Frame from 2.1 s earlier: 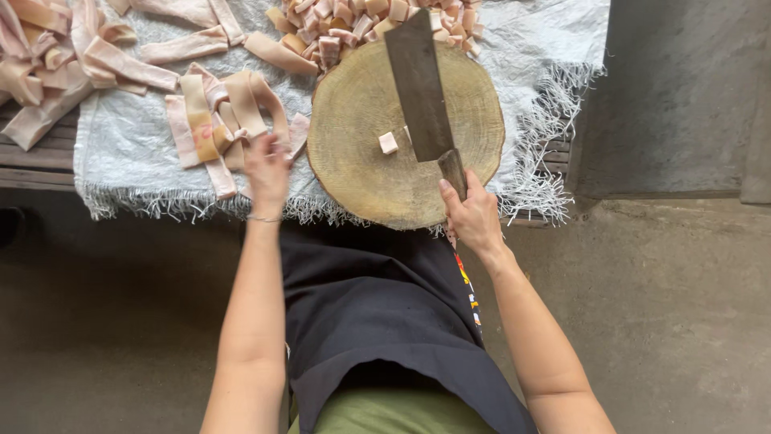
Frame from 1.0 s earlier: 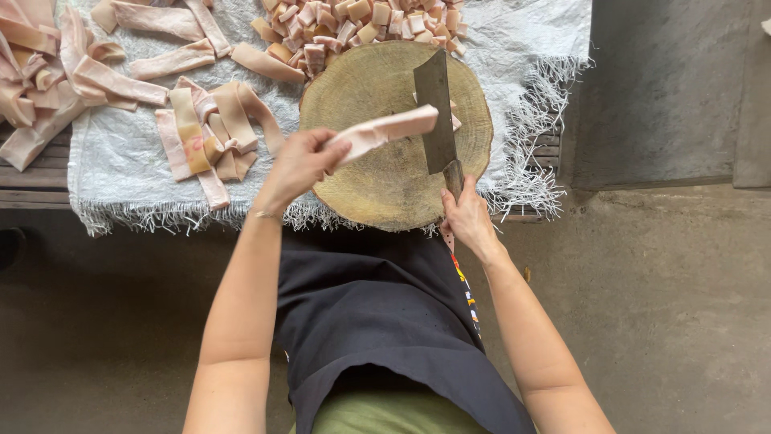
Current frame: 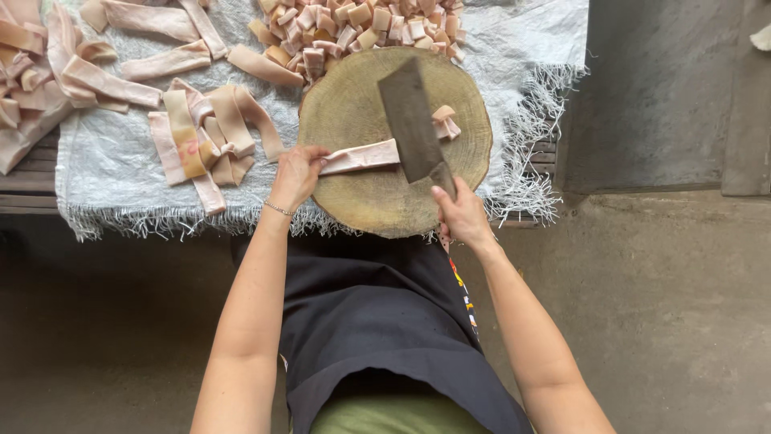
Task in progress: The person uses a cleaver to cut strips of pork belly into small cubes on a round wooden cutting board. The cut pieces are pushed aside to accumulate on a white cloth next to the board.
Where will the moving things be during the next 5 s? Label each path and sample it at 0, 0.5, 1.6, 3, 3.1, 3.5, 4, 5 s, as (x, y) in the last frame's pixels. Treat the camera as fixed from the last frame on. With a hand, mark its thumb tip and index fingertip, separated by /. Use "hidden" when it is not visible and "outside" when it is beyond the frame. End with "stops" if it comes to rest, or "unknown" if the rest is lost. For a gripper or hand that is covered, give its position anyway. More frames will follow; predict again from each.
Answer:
steel cleaver: (414, 130) (435, 85) (413, 108) (393, 121) (405, 122) (429, 88) (457, 76) (405, 122)
pale pink pork strip: (360, 157) (366, 157) (368, 156) (367, 153) (367, 152) (378, 153) (377, 152) (384, 152)
left hand: (320, 158)/(325, 150) (327, 165)/(327, 158) (334, 164)/(331, 157) (334, 160)/(335, 152) (331, 160)/(336, 152) (351, 158)/(351, 153) (357, 157)/(357, 147) (367, 155)/(364, 152)
right hand: (435, 189)/(441, 186) (433, 175)/(450, 165) (430, 176)/(445, 163) (419, 184)/(435, 172) (434, 183)/(448, 174) (428, 177)/(444, 165) (451, 163)/(460, 161) (428, 188)/(442, 184)

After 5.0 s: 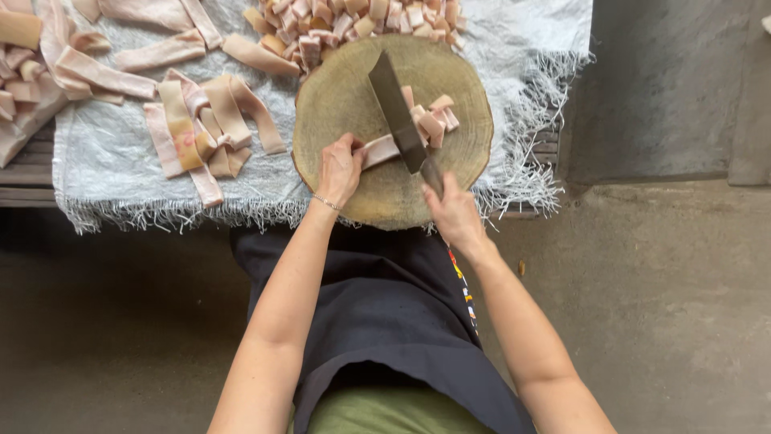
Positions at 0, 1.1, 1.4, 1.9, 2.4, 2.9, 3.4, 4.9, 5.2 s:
steel cleaver: (400, 121) (373, 136) (407, 101) (395, 152) (429, 132) (421, 130) (395, 130) (406, 124) (415, 91)
long curved pork strip: (260, 113) (260, 113) (260, 113) (246, 115) (249, 123) (370, 161) (370, 166) (366, 159) (383, 154)
small heap of pork cubes: (434, 119) (434, 119) (434, 119) (411, 132) (444, 126) stops
left hand: (363, 154)/(360, 151) (363, 150)/(362, 145) (354, 151)/(355, 138) (283, 151)/(275, 131) (246, 106)/(250, 102) (343, 162)/(337, 164) (344, 165)/(338, 163) (357, 154)/(354, 153) (366, 150)/(361, 147)
right hand: (424, 186)/(439, 182) (403, 197)/(422, 186) (425, 182)/(435, 180) (427, 214)/(438, 207) (443, 199)/(456, 193) (437, 189)/(451, 190) (418, 190)/(436, 180) (429, 185)/(440, 186) (436, 175)/(446, 172)

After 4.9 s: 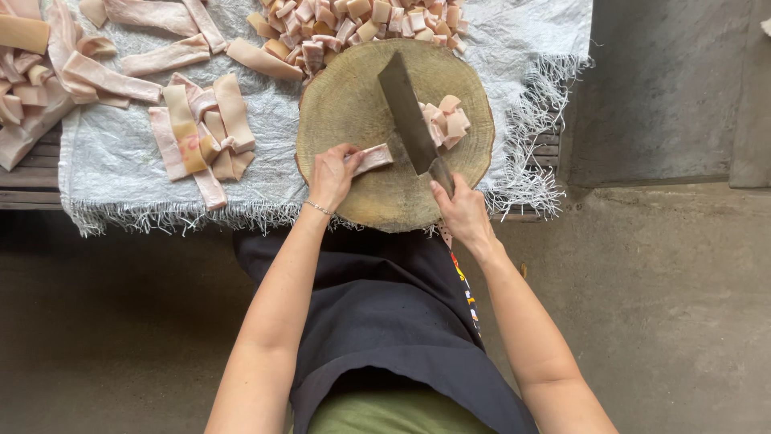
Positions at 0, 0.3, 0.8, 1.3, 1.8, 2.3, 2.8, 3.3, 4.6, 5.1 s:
steel cleaver: (411, 123) (420, 90) (402, 123) (390, 130) (396, 92) (421, 84) (416, 142) (428, 129) (427, 146) (432, 144)
long curved pork strip: (371, 158) (387, 153) (378, 158) (383, 159) (385, 156) (384, 152) hidden hidden hidden hidden
wide pork strip with beige skin: (234, 112) (234, 112) (234, 112) (234, 112) (234, 112) (234, 112) (230, 117) (302, 100) (390, 158) (379, 158)
left hand: (362, 153)/(358, 151) (370, 149)/(366, 147) (358, 157)/(354, 155) (367, 155)/(366, 152) (370, 155)/(369, 152) (360, 143)/(358, 135) (252, 141)/(227, 129) (314, 135)/(314, 107) (381, 153)/(375, 154) (349, 144)/(348, 136)
right hand: (433, 184)/(444, 185) (440, 174)/(450, 171) (428, 183)/(440, 183) (414, 194)/(429, 187) (415, 188)/(431, 180) (435, 180)/(443, 179) (440, 203)/(451, 201) (441, 190)/(454, 189) (445, 211)/(457, 206) (444, 210)/(456, 206)

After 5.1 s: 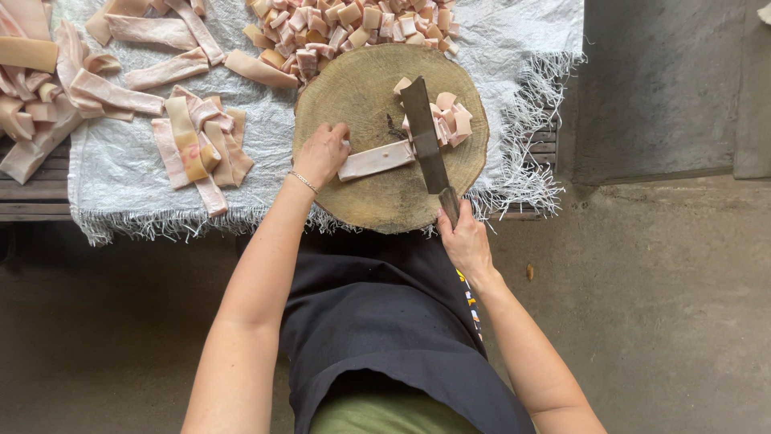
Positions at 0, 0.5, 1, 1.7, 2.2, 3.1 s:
steel cleaver: (426, 145) (429, 143) (427, 143) (421, 137) (391, 135) (430, 81)
tiny white fat scrap: (346, 145) (320, 97) (318, 95) hidden hidden hidden
left hand: (345, 147)/(343, 138) (306, 93)/(297, 89) (324, 115)/(324, 97) (348, 167)/(338, 156) (343, 168)/(337, 162) (357, 162)/(352, 156)
right hand: (440, 211)/(452, 206) (441, 209)/(453, 202) (440, 209)/(453, 203) (440, 200)/(450, 197) (417, 196)/(434, 189) (434, 178)/(444, 177)

